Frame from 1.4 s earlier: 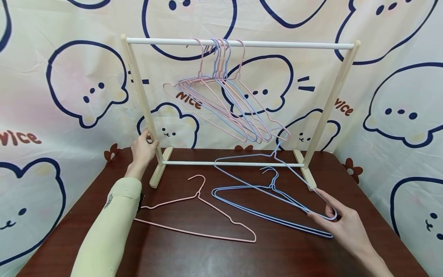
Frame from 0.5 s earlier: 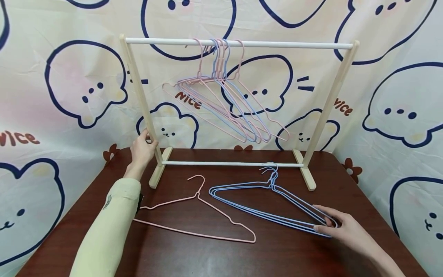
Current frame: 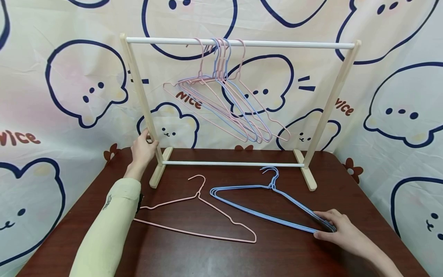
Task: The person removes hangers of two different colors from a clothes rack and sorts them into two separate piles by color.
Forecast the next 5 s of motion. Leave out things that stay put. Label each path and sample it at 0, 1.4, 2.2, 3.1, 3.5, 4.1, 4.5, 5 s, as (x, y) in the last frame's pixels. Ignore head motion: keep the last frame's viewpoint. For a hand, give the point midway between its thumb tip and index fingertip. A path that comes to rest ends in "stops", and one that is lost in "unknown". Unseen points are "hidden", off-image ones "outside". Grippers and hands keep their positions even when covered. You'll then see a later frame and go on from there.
pink notched wire hanger: (244, 104) (244, 104) (244, 104) (244, 104) (242, 104) (246, 105) (254, 104) (267, 102)
right hand: (309, 224) (292, 173) (282, 136) (270, 128) (269, 128) (270, 131) (277, 134) (290, 137)

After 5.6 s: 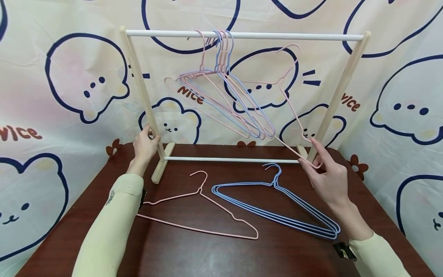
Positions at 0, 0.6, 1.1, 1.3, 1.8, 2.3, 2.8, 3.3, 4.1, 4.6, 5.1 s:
pink notched wire hanger: (279, 115) (277, 136) (256, 166) (245, 175) (222, 196) (205, 212) (202, 214) stops
right hand: (301, 151) (302, 171) (285, 190) (278, 199) (260, 215) (246, 222) (242, 228) (241, 234) (254, 180) (265, 144) (256, 124)

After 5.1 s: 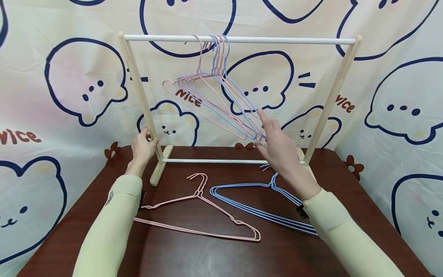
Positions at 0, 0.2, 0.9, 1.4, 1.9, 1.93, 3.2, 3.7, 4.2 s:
blue wire hanger: (233, 102) (233, 101) (236, 100) (247, 96) (262, 102) (262, 104) (265, 177) (272, 195) (273, 200)
right hand: (252, 126) (251, 124) (257, 121) (270, 120) (286, 129) (287, 130) (302, 193) (308, 207) (312, 218)

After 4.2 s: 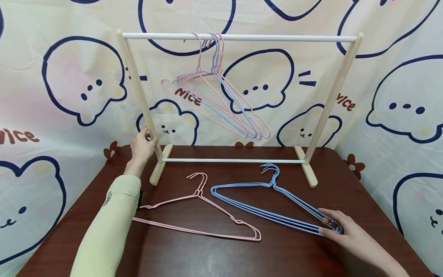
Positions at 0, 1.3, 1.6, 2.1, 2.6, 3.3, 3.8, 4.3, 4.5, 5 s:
pink notched wire hanger: (230, 100) (230, 100) (230, 100) (230, 100) (229, 100) (230, 100) (238, 99) (250, 93) (252, 97) (254, 124)
right hand: (313, 218) (283, 165) (272, 152) (260, 134) (251, 125) (252, 124) (260, 125) (271, 125) (274, 130) (284, 153)

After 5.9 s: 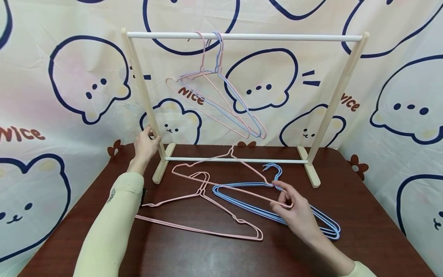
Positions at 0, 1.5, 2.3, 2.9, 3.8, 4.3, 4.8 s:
pink notched wire hanger: (233, 176) (201, 215) stops
pink notched wire hanger: (226, 99) (226, 99) (226, 99) (226, 99) (225, 100) (227, 98) (242, 96)
right hand: (266, 193) (240, 232) (255, 159) (251, 135) (248, 125) (252, 122) (267, 123)

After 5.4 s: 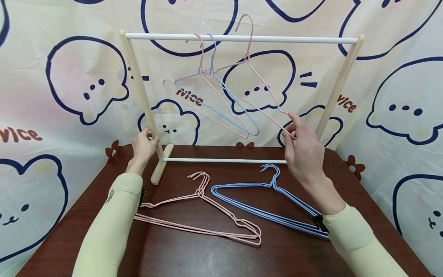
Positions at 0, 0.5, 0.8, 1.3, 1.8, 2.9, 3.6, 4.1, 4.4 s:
pink notched wire hanger: (250, 92) (251, 119) (246, 134) (233, 161) (206, 195) (200, 215) stops
right hand: (281, 122) (285, 146) (283, 158) (268, 179) (246, 205) (244, 225) (247, 155) (244, 128) (241, 122)

